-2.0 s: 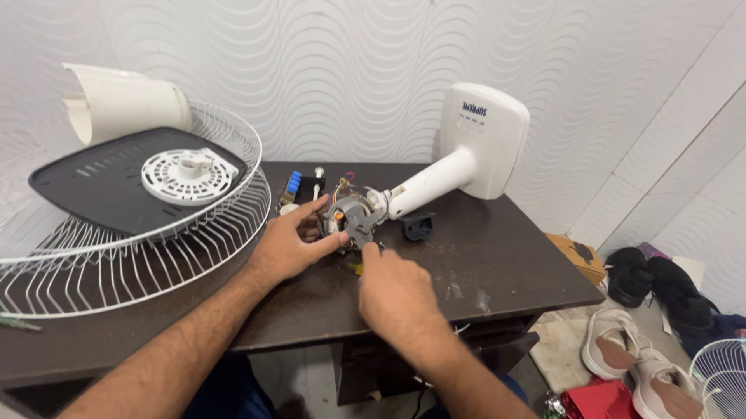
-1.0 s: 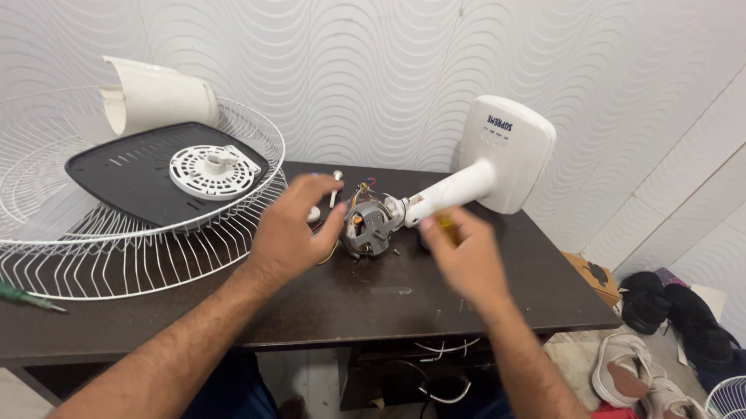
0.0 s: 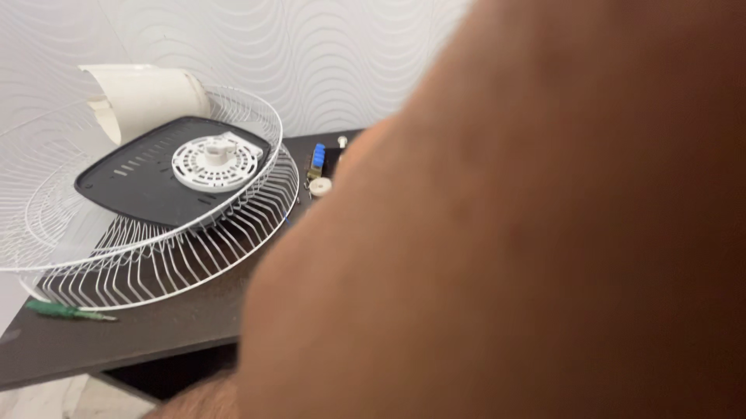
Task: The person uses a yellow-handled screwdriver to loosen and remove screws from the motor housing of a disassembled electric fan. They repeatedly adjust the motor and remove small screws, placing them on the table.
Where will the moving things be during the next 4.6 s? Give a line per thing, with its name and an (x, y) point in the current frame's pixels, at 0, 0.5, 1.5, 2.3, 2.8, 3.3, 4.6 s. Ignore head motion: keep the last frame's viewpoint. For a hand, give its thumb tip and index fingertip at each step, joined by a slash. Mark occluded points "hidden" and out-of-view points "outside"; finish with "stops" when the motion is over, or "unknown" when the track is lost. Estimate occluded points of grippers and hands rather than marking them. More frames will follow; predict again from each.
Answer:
yellow-handled screwdriver: hidden hidden (576, 72) (401, 226) (397, 223) (394, 223) (387, 218)
grey fan motor on white stand: (354, 176) (354, 176) (354, 176) (368, 170) stops
left hand: (556, 258)/(595, 199) (566, 274)/(605, 218) (388, 128)/(395, 36) (373, 182)/(355, 143) stops
right hand: (502, 67)/(504, 93) (489, 105)/(494, 123) (539, 87)/(546, 94) (397, 230)/(406, 225) (394, 229)/(405, 226) (390, 228)/(401, 225) (384, 220)/(400, 211)

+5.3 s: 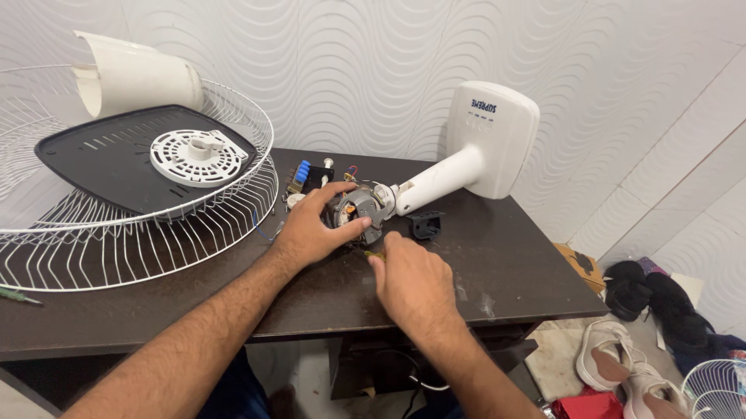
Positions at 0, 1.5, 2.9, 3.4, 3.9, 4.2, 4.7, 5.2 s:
right hand: (370, 258)/(389, 256) (372, 256)/(388, 248) (374, 248)/(376, 279) (370, 249)/(384, 267) (373, 258)/(393, 258) (374, 245)/(386, 255) (369, 247)/(386, 255) (365, 250)/(375, 262)

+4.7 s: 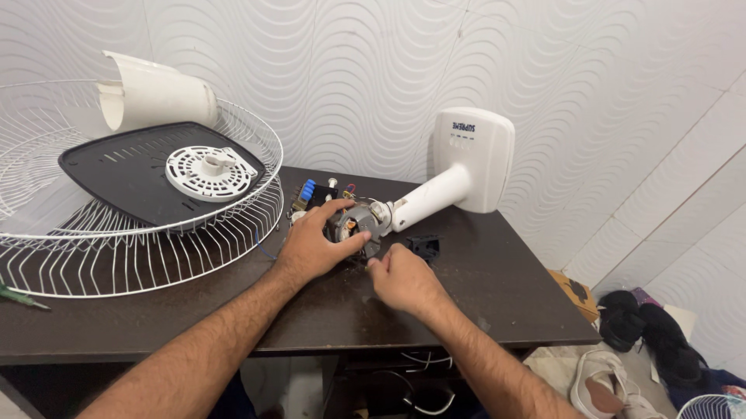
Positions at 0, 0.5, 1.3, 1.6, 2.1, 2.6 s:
right hand: (371, 265)/(386, 273) (367, 268)/(375, 280) (379, 282)/(385, 272) (372, 265)/(375, 287) (363, 269)/(366, 288) (371, 266)/(380, 272)

